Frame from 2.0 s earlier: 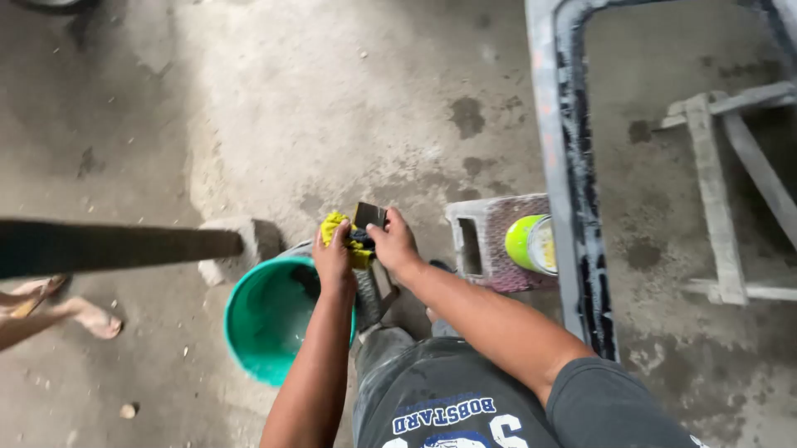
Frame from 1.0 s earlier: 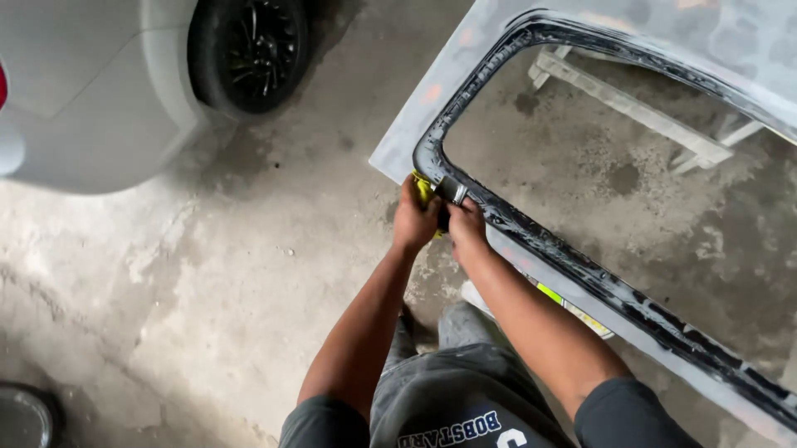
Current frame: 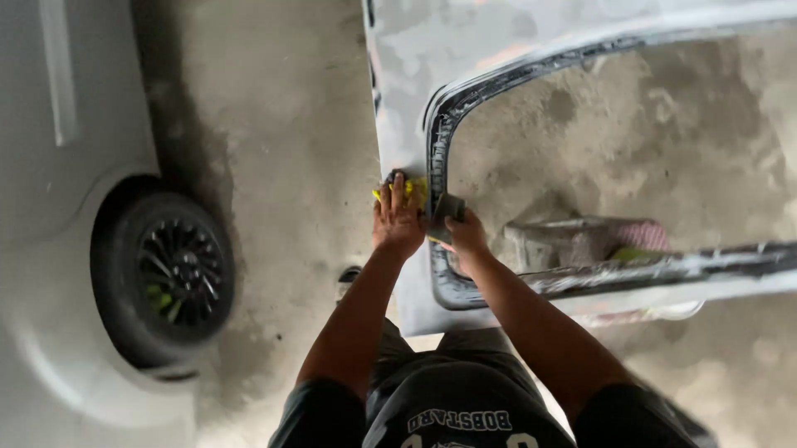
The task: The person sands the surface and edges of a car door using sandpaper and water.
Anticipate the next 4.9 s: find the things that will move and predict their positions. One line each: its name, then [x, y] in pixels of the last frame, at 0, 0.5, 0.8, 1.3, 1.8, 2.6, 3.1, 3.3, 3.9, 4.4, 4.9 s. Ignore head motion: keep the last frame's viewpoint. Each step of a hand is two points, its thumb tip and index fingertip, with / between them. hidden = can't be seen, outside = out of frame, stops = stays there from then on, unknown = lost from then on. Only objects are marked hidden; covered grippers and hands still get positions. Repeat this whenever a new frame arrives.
yellow and dark rag: [397, 189] [410, 152] [430, 285] [415, 161] [443, 81] [433, 104] [486, 34] [531, 7] [515, 14] [525, 34] outside
black sandpaper block: [446, 217] [440, 278] [455, 312] [438, 295] [417, 217] [426, 203] [440, 123] [455, 97] [496, 71] [494, 51] [504, 55]
left hand: [424, 213]/[417, 177] [417, 196]/[426, 161] [417, 321]/[440, 301] [407, 185]/[431, 164] [425, 108]/[452, 86] [422, 133]/[448, 109] [468, 50]/[499, 29] [512, 22]/[546, 4] [490, 23]/[522, 14] [510, 42]/[539, 34] outside
right hand: [447, 217]/[447, 212] [440, 278]/[446, 275] [456, 312]/[460, 310] [437, 296]/[439, 298] [417, 215]/[426, 223] [424, 205]/[438, 210] [436, 123]/[450, 127] [456, 96]/[467, 106] [493, 66]/[507, 79] [485, 40]/[510, 53] [489, 62]/[511, 59]

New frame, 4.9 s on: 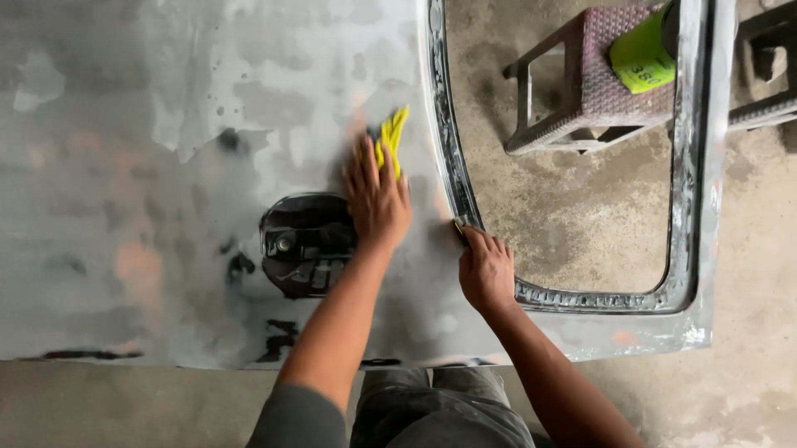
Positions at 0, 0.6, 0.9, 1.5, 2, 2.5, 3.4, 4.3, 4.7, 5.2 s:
yellow and dark rag: [387, 144] [392, 161] [407, 204] [432, 226] [380, 193] [346, 120] [336, 143] [324, 138] [383, 141] [408, 177]
black sandpaper block: [461, 231] [473, 215] [469, 212] [480, 237] [446, 262] [446, 214] [404, 206] [385, 191] [427, 245] [441, 248]
left hand: [406, 177]/[383, 142] [411, 182]/[393, 146] [427, 237]/[416, 200] [452, 258]/[442, 222] [397, 204]/[376, 171] [355, 143]/[340, 106] [353, 190]/[342, 153] [341, 164]/[319, 128] [409, 167]/[387, 123] [430, 211]/[409, 172]
right hand: [469, 251]/[467, 224] [478, 222]/[482, 204] [473, 219]/[481, 202] [480, 245]/[487, 234] [453, 273]/[450, 260] [450, 226]/[450, 212] [410, 226]/[407, 204] [373, 223]/[387, 179] [424, 265]/[435, 236] [442, 270]/[448, 239]

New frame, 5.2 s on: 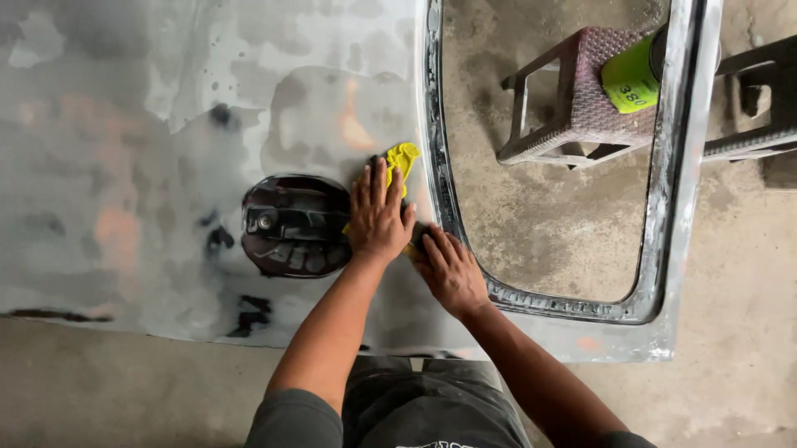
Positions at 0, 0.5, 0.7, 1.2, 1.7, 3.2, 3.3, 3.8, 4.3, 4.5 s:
yellow and dark rag: [395, 171] [389, 147] [379, 143] [390, 135] [392, 131] [395, 139] [393, 136] [394, 136] [393, 136] [392, 147]
black sandpaper block: [421, 243] [435, 229] [439, 223] [456, 196] [451, 155] [458, 184] [451, 159] [454, 183] [458, 193] [447, 141]
left hand: [414, 206]/[396, 165] [407, 171]/[387, 127] [399, 169]/[370, 128] [412, 150]/[378, 112] [415, 148]/[383, 107] [419, 170]/[392, 123] [420, 172]/[393, 125] [417, 167]/[390, 119] [413, 168]/[391, 122] [407, 182]/[387, 139]
right hand: [420, 264]/[428, 234] [444, 249]/[445, 221] [447, 239]/[448, 212] [454, 198]/[465, 191] [444, 153]/[459, 156] [446, 180]/[460, 180] [440, 154]/[456, 156] [445, 178]/[460, 181] [448, 189]/[463, 192] [439, 141]/[454, 145]

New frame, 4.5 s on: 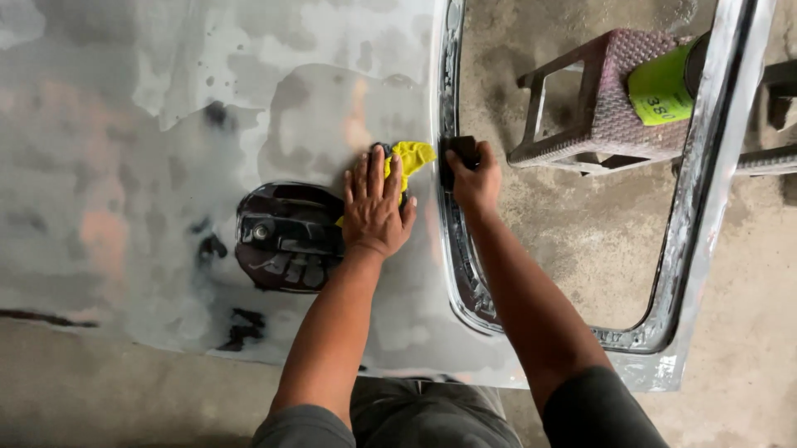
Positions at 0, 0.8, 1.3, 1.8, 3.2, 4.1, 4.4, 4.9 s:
black sandpaper block: [458, 158] [466, 202] [466, 193] [465, 171] [473, 262] [456, 218] [474, 271] [471, 265]
right hand: [450, 157]/[466, 162] [458, 198]/[473, 200] [457, 189]/[474, 189] [454, 170]/[471, 166] [465, 256]/[483, 257] [454, 213]/[469, 210] [466, 266]/[482, 266] [464, 258]/[478, 257]

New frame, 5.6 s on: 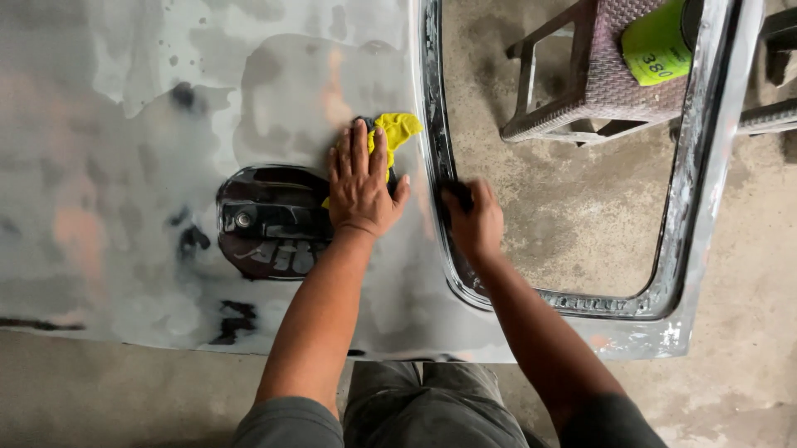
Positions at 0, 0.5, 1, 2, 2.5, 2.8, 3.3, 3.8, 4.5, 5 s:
yellow and dark rag: [387, 138] [374, 118] [371, 106] [368, 105] [370, 105] [370, 106] [371, 114] [373, 115] [361, 123] [368, 124]
black sandpaper block: [456, 198] [459, 195] [451, 138] [444, 73] [439, 81] [454, 168] [451, 164] [446, 140] [444, 113] [451, 175]
left hand: [405, 177]/[377, 126] [397, 149]/[366, 99] [394, 136]/[355, 86] [393, 134]/[355, 86] [393, 134]/[354, 85] [393, 139]/[355, 88] [398, 147]/[361, 96] [399, 152]/[362, 101] [385, 152]/[343, 112] [397, 164]/[356, 114]
right hand: [447, 196]/[462, 194] [450, 185]/[467, 184] [443, 134]/[460, 136] [435, 67]/[454, 65] [429, 74]/[451, 75] [442, 156]/[460, 156] [442, 154]/[458, 152] [437, 133]/[457, 136] [434, 107]/[457, 109] [441, 170]/[458, 168]

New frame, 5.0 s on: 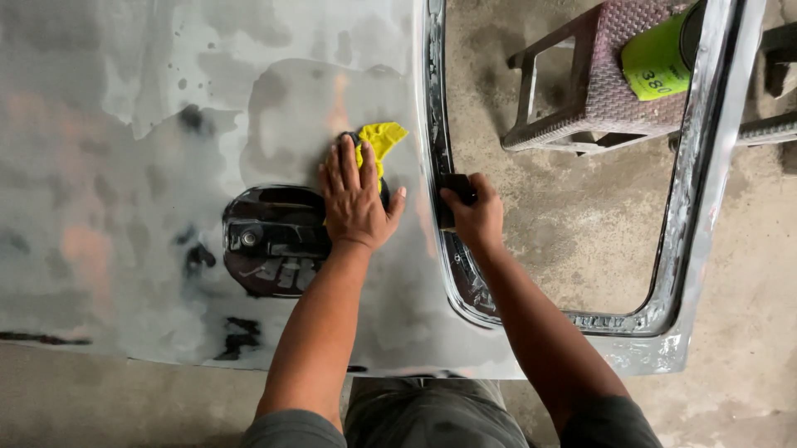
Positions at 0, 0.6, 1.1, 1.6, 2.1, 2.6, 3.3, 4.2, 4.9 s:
black sandpaper block: [453, 195] [466, 241] [473, 259] [470, 276] [470, 271] [458, 238] [469, 284] [454, 236] [466, 274]
right hand: [444, 191]/[460, 189] [454, 237]/[471, 234] [465, 254]/[479, 251] [461, 272]/[474, 267] [462, 266]/[473, 265] [452, 237]/[464, 234] [463, 281]/[474, 277] [451, 239]/[460, 236] [460, 273]/[470, 270]

